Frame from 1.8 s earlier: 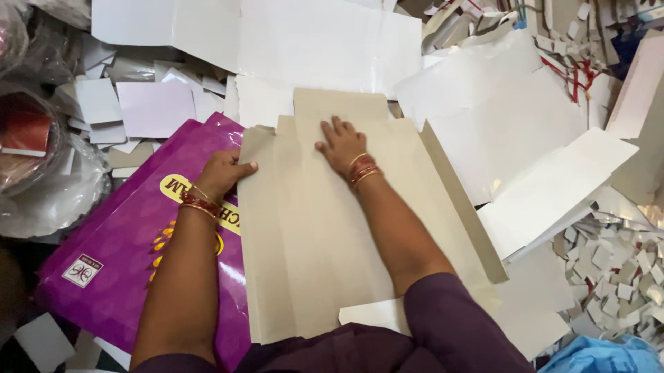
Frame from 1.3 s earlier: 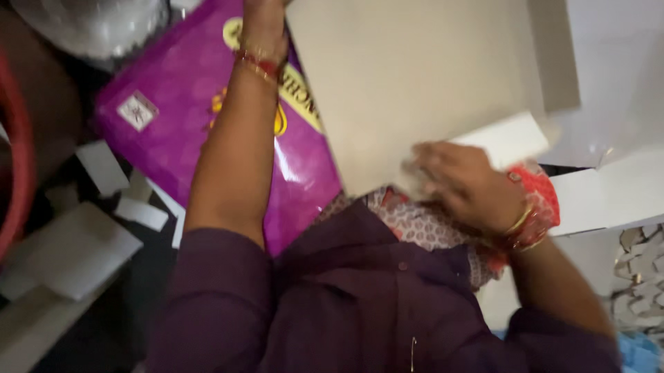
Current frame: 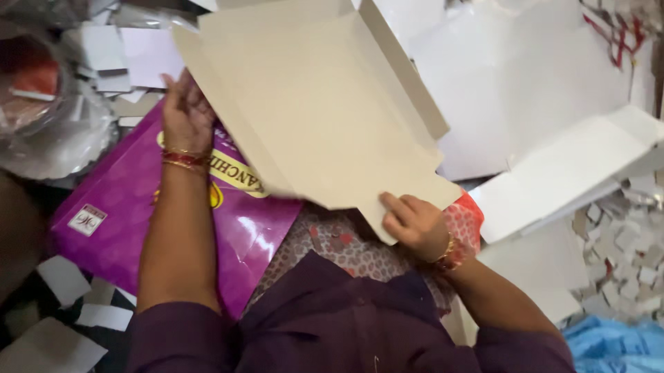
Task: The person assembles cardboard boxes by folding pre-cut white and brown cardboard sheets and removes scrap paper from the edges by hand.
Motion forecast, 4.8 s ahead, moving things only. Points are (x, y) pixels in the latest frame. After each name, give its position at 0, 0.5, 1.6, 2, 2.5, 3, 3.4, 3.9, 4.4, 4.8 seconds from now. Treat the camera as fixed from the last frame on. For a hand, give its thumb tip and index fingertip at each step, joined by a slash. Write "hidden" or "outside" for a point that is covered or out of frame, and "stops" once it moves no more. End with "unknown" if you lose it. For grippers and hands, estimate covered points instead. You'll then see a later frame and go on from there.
Selfee-7 printed box blank: (316, 109) (313, 73) (284, 56) (282, 56) (298, 50) (358, 42) (369, 66) (355, 59) (365, 63) (362, 60)
left hand: (178, 76)/(200, 67) (160, 49)/(212, 42) (150, 59)/(178, 37) (152, 61)/(183, 41) (170, 38)/(181, 39) (409, 161)/(412, 125) (392, 139)/(401, 131) (396, 146)/(393, 147) (392, 134)/(390, 135) (396, 142)/(405, 133)
right hand: (392, 220)/(395, 218) (304, 231)/(289, 203) (375, 168)/(366, 147) (367, 163)/(370, 131) (385, 137)/(381, 114) (409, 114)/(409, 113) (426, 151)/(424, 144) (408, 149)/(406, 149) (419, 174)/(422, 169) (418, 157)/(417, 154)

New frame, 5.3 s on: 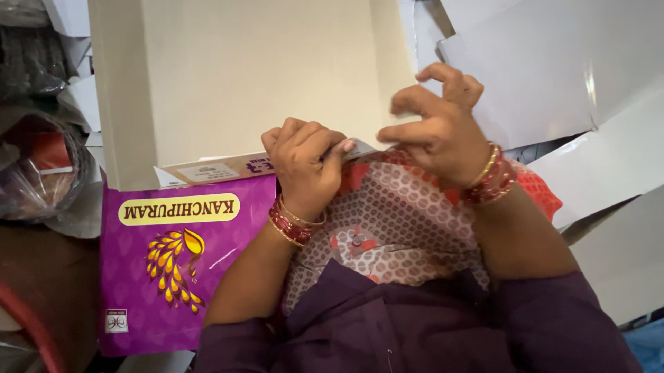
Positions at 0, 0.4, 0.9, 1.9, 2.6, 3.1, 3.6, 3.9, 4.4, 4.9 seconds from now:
Selfee-7 printed box blank: (259, 62) (260, 53) (258, 52) (290, 57) (290, 112) (294, 113) (285, 113) (273, 123) (255, 133) (248, 133)
left hand: (351, 137)/(344, 144) (358, 147)/(357, 150) (348, 139)/(348, 143) (283, 88)/(284, 84) (138, 240)/(79, 232) (379, 252)/(366, 192) (253, 213)/(256, 198) (154, 195)/(135, 179) (347, 134)/(344, 134) (333, 130)/(330, 134)
right hand: (394, 134)/(383, 139) (371, 141)/(372, 139) (353, 141)/(363, 138) (358, 146)/(356, 148) (336, 214)/(316, 209) (425, 106)/(406, 97) (428, 77)/(413, 52) (390, 88)/(397, 89) (363, 140)/(358, 130) (374, 147)/(358, 149)

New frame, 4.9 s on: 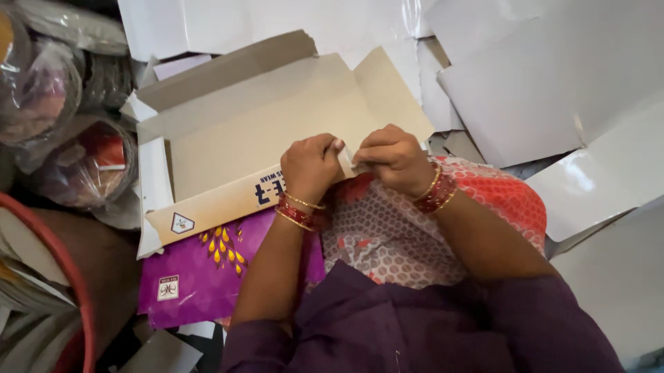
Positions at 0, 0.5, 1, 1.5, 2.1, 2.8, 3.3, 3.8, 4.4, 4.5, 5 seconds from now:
Selfee-7 printed box blank: (265, 135) (256, 137) (254, 128) (248, 131) (246, 142) (246, 136) (246, 139) (241, 150) (268, 131) (273, 124) (281, 129)
small cardboard scrap: hidden hidden hidden hidden hidden (319, 142) (234, 161) hidden hidden hidden hidden
left hand: (339, 140)/(336, 145) (334, 140)/(332, 145) (346, 149)/(343, 151) (372, 169)/(354, 139) (343, 149)/(344, 146) (329, 134)/(324, 139) (244, 150)/(242, 153) (220, 257)/(215, 265) (192, 215)/(161, 205) (212, 195)/(170, 188) (185, 208)/(178, 210)
right hand: (373, 157)/(358, 157) (373, 150)/(370, 149) (382, 161)/(375, 155) (369, 162)/(367, 153) (353, 166)/(353, 163) (343, 161)/(349, 163) (366, 167)/(354, 164) (321, 198)/(307, 168) (376, 161)/(357, 157) (371, 170)/(331, 167) (355, 182)/(346, 185)

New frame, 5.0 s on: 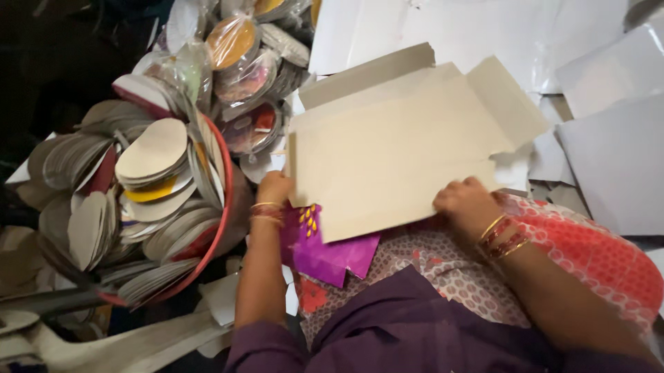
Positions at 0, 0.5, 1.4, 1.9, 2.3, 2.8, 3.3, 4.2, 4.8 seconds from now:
Selfee-7 printed box blank: (394, 145) (338, 131) (447, 159) (485, 35) (466, 59) (467, 56) (471, 36) (477, 42) (477, 42)
purple Kanchipuram box sheet: (322, 249) (322, 249) (322, 249) (322, 249) (322, 249) (322, 249) (322, 249) (313, 164) (358, 216)
left hand: (292, 181)/(285, 182) (266, 179)/(263, 145) (355, 157)/(330, 145) (351, 122)/(352, 118) (382, 134)/(381, 136) (396, 157)/(390, 158) (393, 159)/(385, 134) (400, 159)/(399, 146) (418, 237)/(426, 219)
right hand: (444, 211)/(434, 211) (426, 214)/(411, 191) (560, 157)/(569, 130) (598, 67)/(646, 17) (559, 67)/(600, 22) (483, 115)/(487, 103) (441, 132)/(435, 110) (421, 174)/(431, 149) (474, 258)/(466, 249)

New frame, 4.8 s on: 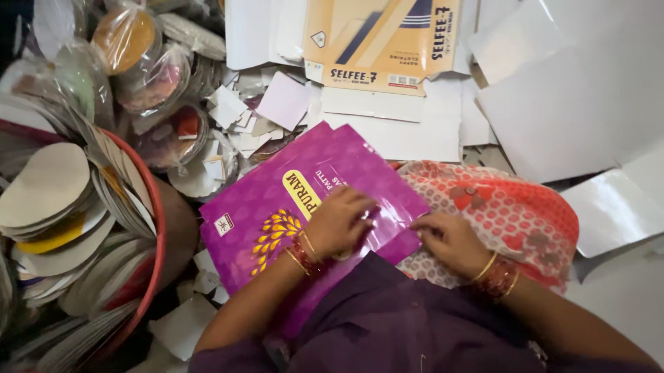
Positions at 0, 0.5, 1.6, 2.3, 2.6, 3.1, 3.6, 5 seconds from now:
purple Kanchipuram box sheet: (306, 223) (305, 229) (330, 211) (294, 219) stops
plain white and brown box blank: (576, 93) (576, 93) (576, 93) (576, 93) outside outside outside (492, 147)
left hand: (370, 226)/(374, 206) (367, 211)/(367, 205) unknown
right hand: (424, 232)/(415, 225) (426, 215)/(422, 204) (404, 246)/(390, 234) (627, 191)/(663, 146) outside outside outside outside

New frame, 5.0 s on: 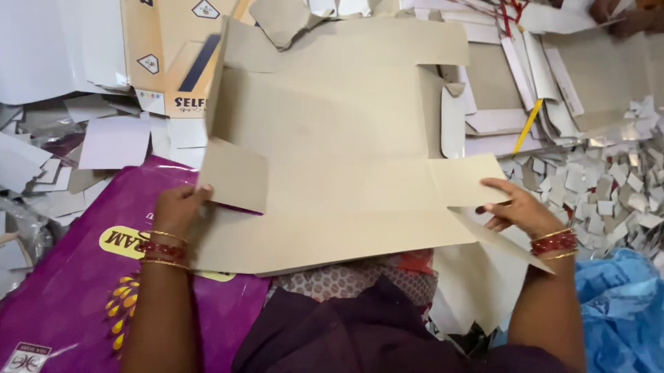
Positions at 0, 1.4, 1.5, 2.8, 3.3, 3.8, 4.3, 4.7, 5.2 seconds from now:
plain white and brown box blank: (342, 135) (313, 114) (318, 109) (347, 95) (341, 113) (346, 109) (347, 112) (345, 101) (362, 77)
white cardboard flap: hidden hidden hidden hidden hidden (289, 194) (279, 184) (257, 169) (147, 154)
left hand: (210, 188)/(208, 194) (216, 203)/(226, 212) (216, 201)/(231, 200) (287, 186)/(290, 185) (288, 182)/(288, 183) (293, 177)/(292, 178) (273, 166)/(275, 166) (216, 141)/(222, 140) (83, 128)/(95, 133)
right hand: (492, 205)/(485, 180) (354, 230)/(339, 188) (330, 215)/(305, 184) (306, 183)/(309, 182) (288, 187)/(302, 190) (295, 188)/(301, 186) (292, 209)/(310, 200) (313, 194)/(321, 186) (413, 167)/(402, 154)

